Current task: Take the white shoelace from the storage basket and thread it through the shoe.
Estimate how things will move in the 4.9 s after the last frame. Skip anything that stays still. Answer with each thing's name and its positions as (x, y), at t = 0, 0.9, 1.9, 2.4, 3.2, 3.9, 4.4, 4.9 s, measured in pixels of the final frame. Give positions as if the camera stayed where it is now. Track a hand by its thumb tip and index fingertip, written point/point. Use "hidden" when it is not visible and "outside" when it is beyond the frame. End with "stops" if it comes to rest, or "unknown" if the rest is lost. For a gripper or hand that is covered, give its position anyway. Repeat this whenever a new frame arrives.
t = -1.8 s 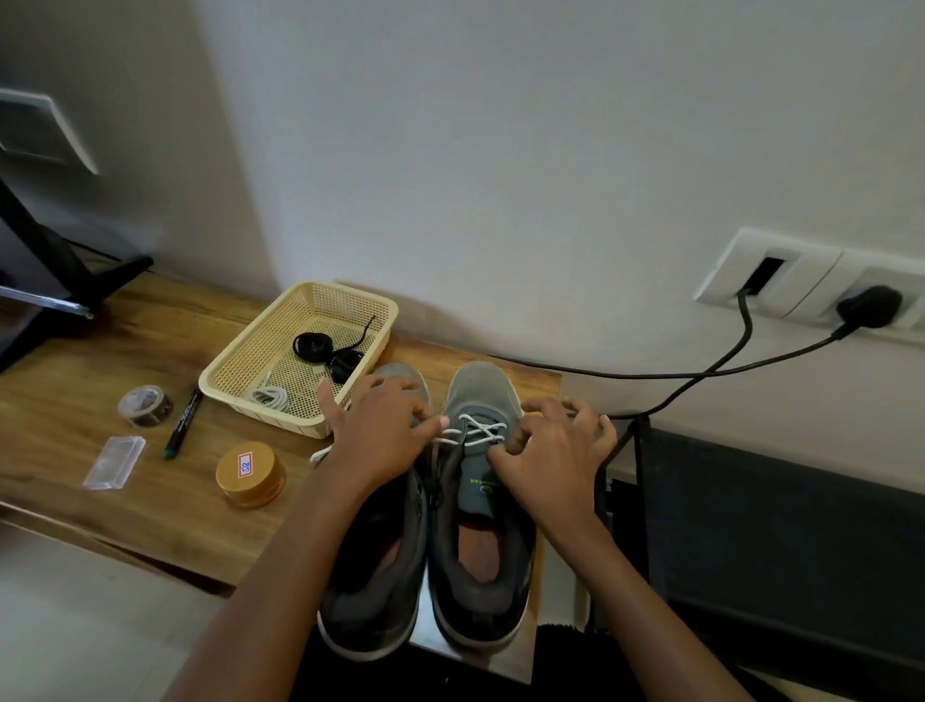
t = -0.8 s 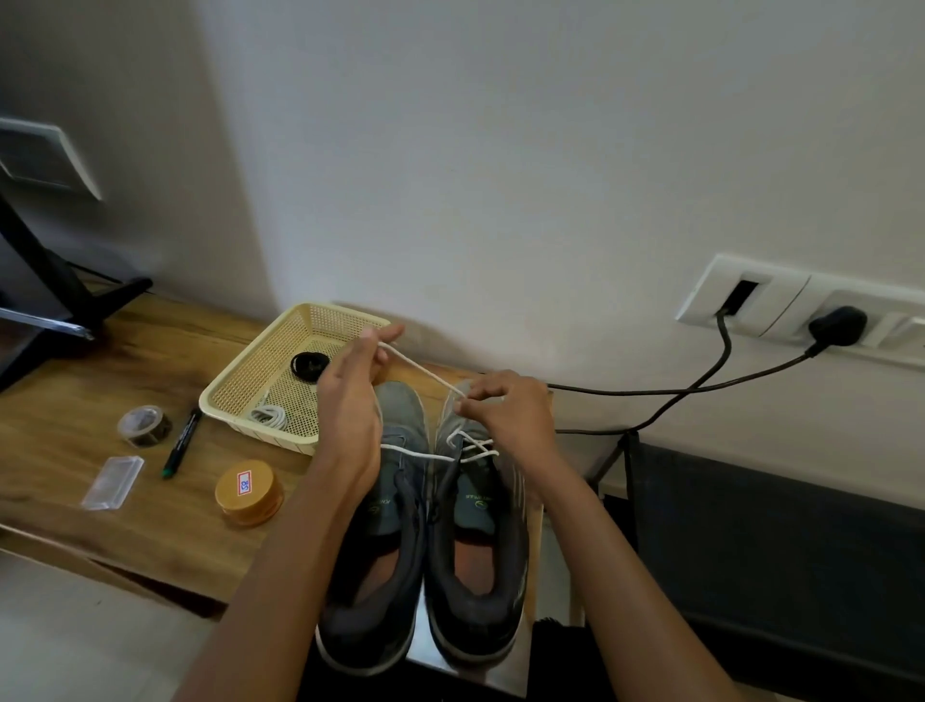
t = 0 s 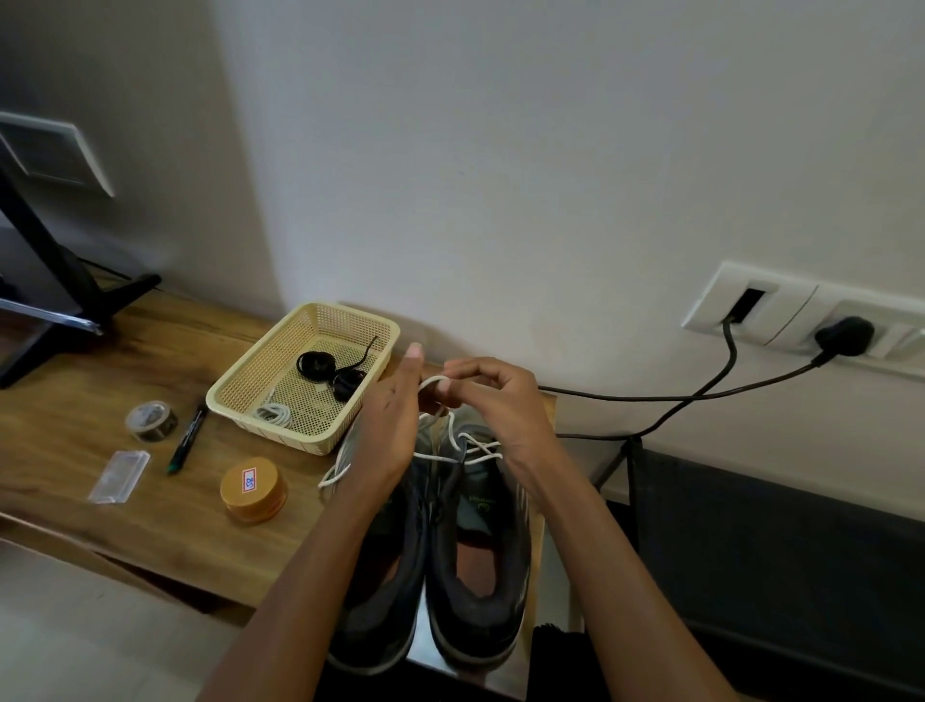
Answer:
white shoelace: (460, 440) (461, 444) (487, 452) stops
left hand: (412, 341)/(451, 389) (427, 355)/(433, 352) (489, 463)/(479, 463) (492, 457)/(490, 468) (490, 472)/(499, 465) (493, 465)/(491, 459) (487, 458)/(493, 462) (490, 455)/(492, 465)
right hand: (437, 386)/(440, 377) (478, 378)/(477, 377) (497, 471)/(487, 474) (500, 471)/(491, 479) (516, 470)/(500, 464) (515, 472)/(503, 466) (511, 468)/(502, 465) (505, 468)/(498, 467)

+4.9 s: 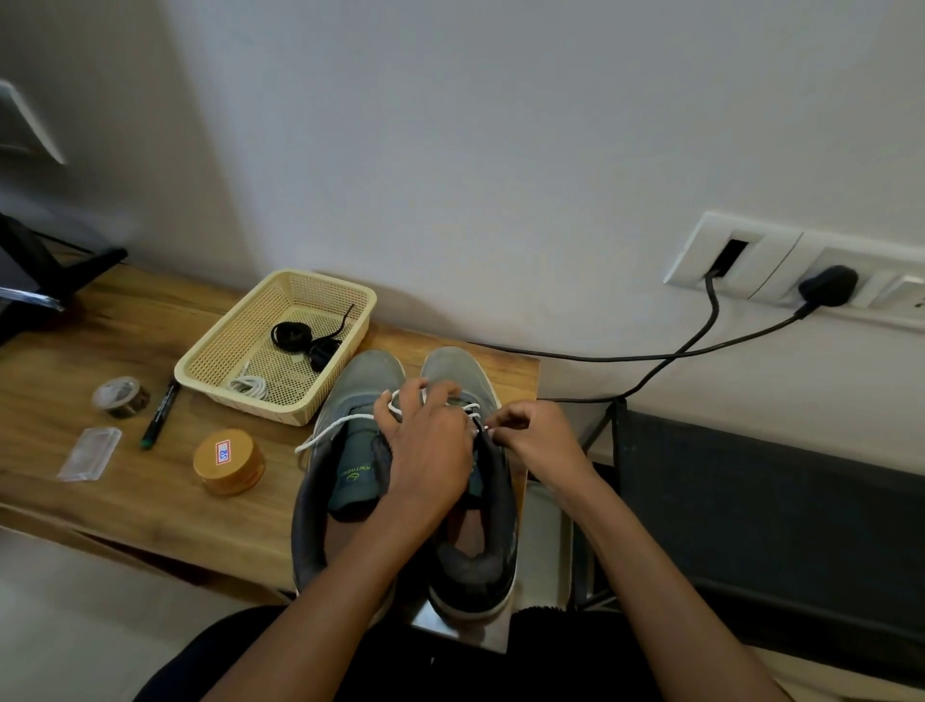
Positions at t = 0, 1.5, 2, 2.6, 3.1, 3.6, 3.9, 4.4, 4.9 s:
left hand: (469, 417)/(472, 427) (445, 426)/(429, 433) (434, 429)/(426, 434) (425, 411)/(417, 418) (428, 412)/(419, 421) (426, 415)/(413, 429) (430, 410)/(420, 416) (515, 318)/(515, 319) (497, 236)/(504, 243)
right hand: (485, 430)/(477, 429) (582, 395)/(572, 394) (499, 410)/(494, 408) (482, 422)/(476, 417) (513, 424)/(514, 420) (496, 419)/(502, 423) (508, 419)/(505, 425) (471, 319)/(474, 314) (484, 238)/(488, 212)

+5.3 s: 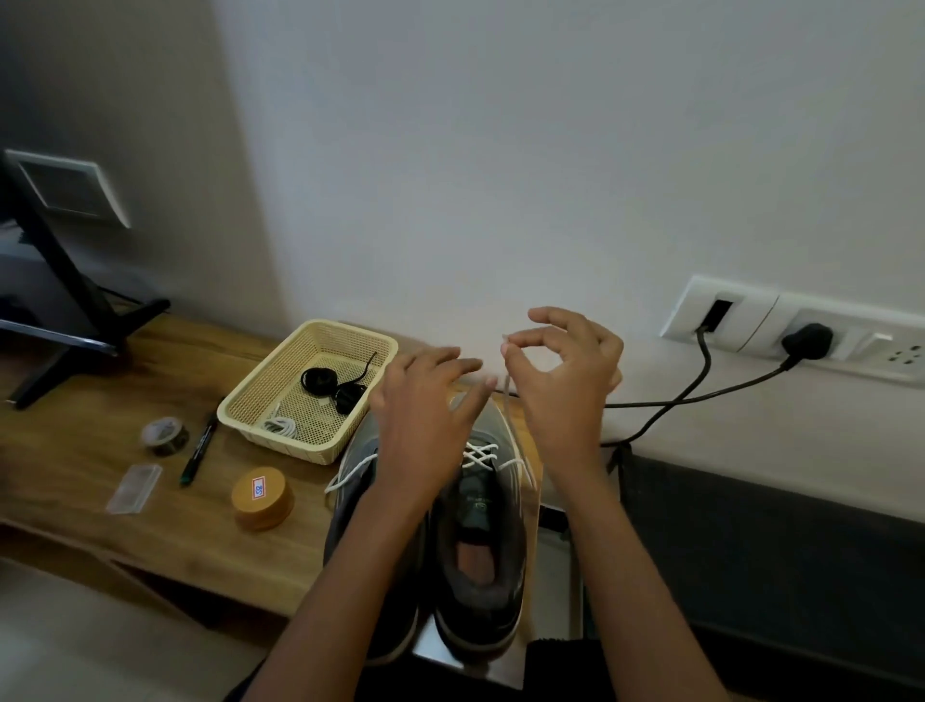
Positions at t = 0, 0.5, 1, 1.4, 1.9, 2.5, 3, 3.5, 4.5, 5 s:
white shoelace: (483, 454) (468, 453) (462, 455) (460, 454) (460, 453) (462, 454) (473, 461) stops
left hand: (493, 371)/(482, 359) (465, 480)/(448, 471) (446, 471)/(444, 480) (453, 469)/(448, 473) (453, 473)/(457, 456) (448, 460)/(448, 467) (431, 449)/(435, 462) (423, 447)/(420, 432) (449, 461)/(445, 462) (408, 451)/(404, 458)
right hand: (501, 341)/(502, 345) (477, 473)/(479, 471) (470, 490)/(475, 487) (455, 492)/(469, 482) (462, 464)/(463, 471) (457, 470)/(463, 464) (482, 479)/(493, 444) (477, 483)/(511, 452) (486, 479)/(504, 479) (490, 482)/(509, 483)

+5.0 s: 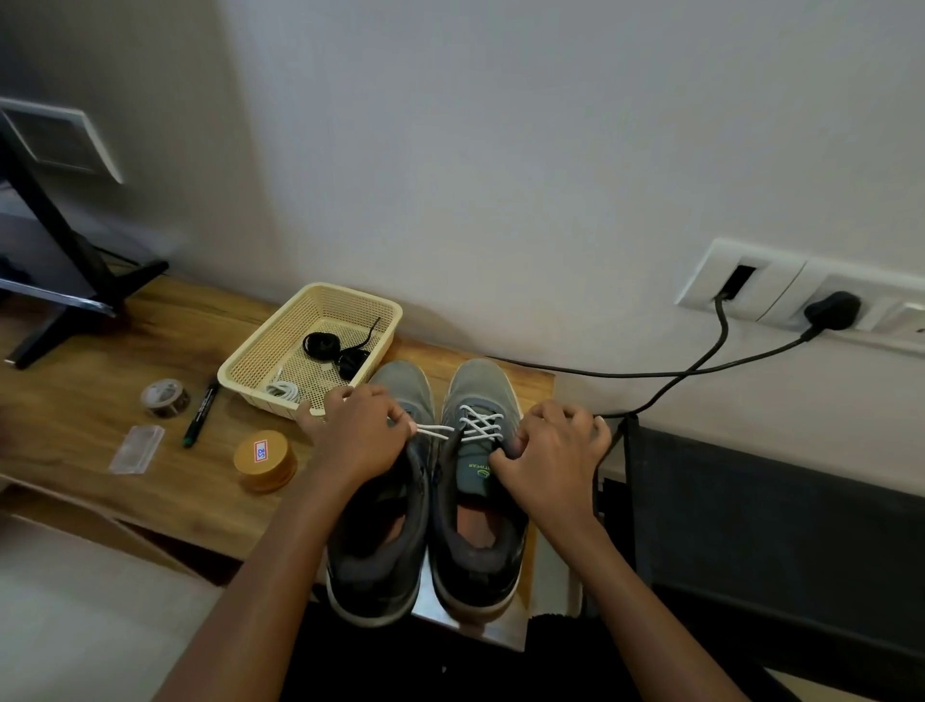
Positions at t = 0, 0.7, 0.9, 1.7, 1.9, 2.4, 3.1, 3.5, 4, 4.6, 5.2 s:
white shoelace: (477, 426) (443, 415) (437, 398) (467, 421) (486, 422) (491, 425) (495, 434) (496, 432) (488, 430) (478, 426) (479, 425)
left hand: (413, 416)/(409, 423) (433, 340)/(433, 370) (340, 296)/(375, 315) (455, 353)/(452, 339) (479, 411)/(487, 415) (483, 421)/(484, 415) (494, 421)/(496, 413) (495, 429)/(495, 416) (483, 437)/(489, 407) (474, 460)/(457, 399) (439, 389)/(444, 409)
right hand: (496, 448)/(515, 450) (437, 390)/(432, 394) (435, 386)/(441, 386) (501, 399)/(510, 407) (485, 431)/(512, 444) (505, 445)/(512, 456) (507, 436)/(512, 443) (505, 443)/(505, 450) (512, 428)/(510, 433) (513, 441)/(515, 438) (543, 434)/(529, 411)

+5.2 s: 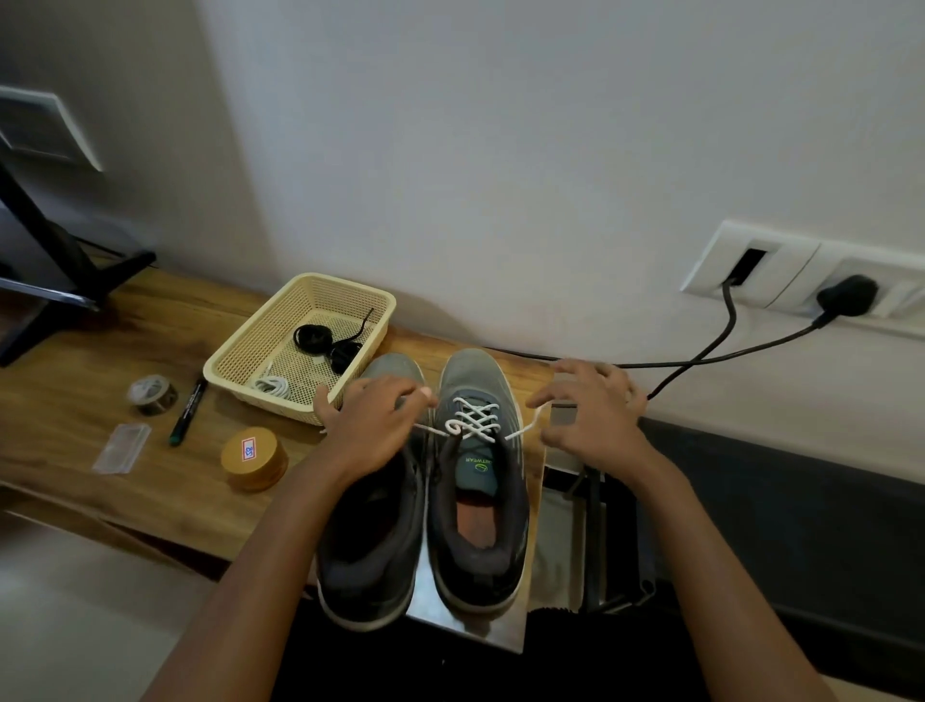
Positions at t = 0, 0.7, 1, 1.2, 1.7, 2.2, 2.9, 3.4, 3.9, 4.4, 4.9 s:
left hand: (432, 384)/(438, 404) (444, 425)/(434, 430) (436, 427)/(425, 435) (433, 424)/(423, 436) (436, 411)/(430, 422) (535, 348)/(532, 344) (527, 329)/(521, 340) (464, 426)/(441, 433) (441, 437)/(448, 439) (442, 447)/(443, 451) (441, 447)/(447, 440)
right hand: (542, 429)/(526, 405) (533, 447)/(530, 435) (520, 441)/(528, 448) (531, 446)/(544, 452) (551, 442)/(550, 442) (523, 337)/(524, 327) (508, 298)/(503, 288) (515, 390)/(518, 394) (464, 430)/(466, 424) (457, 441)/(460, 441) (448, 445)/(453, 447)

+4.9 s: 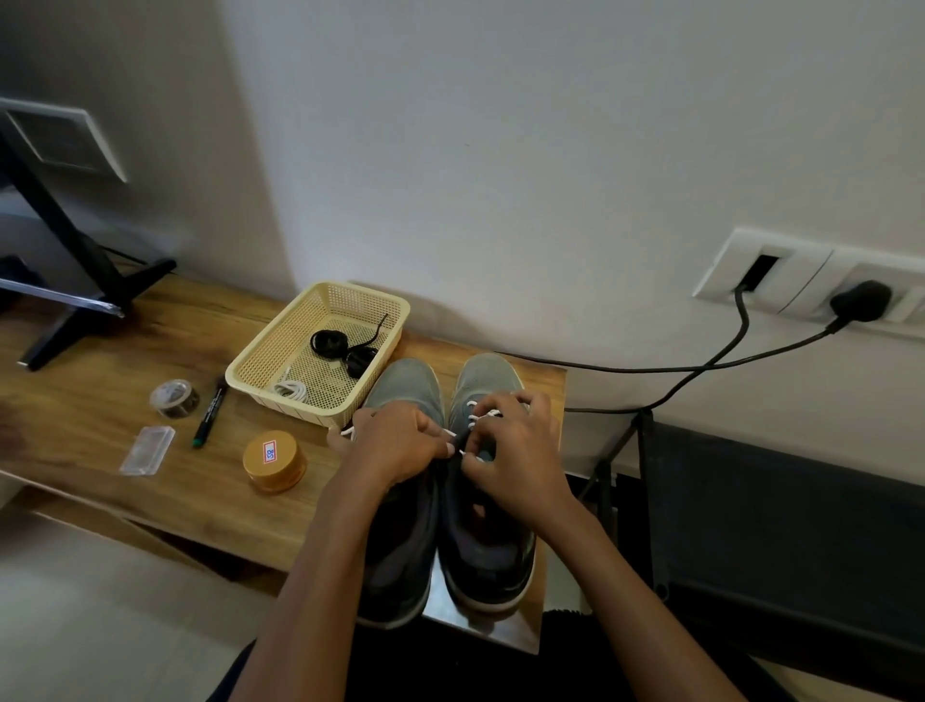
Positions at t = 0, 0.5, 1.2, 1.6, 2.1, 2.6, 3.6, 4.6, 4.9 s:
left hand: (456, 451)/(463, 444) (452, 437)/(450, 440) (446, 430)/(444, 447) (368, 384)/(373, 389) (457, 432)/(458, 431) (397, 408)/(400, 422) (429, 405)/(442, 413) (431, 324)/(449, 330) (453, 284)/(474, 270)
right hand: (463, 449)/(468, 450) (463, 442)/(466, 447) (479, 456)/(491, 417) (492, 465)/(505, 407) (500, 430)/(527, 415) (492, 436)/(528, 416) (480, 401)/(482, 407) (463, 325)/(469, 329) (475, 303)/(477, 303)

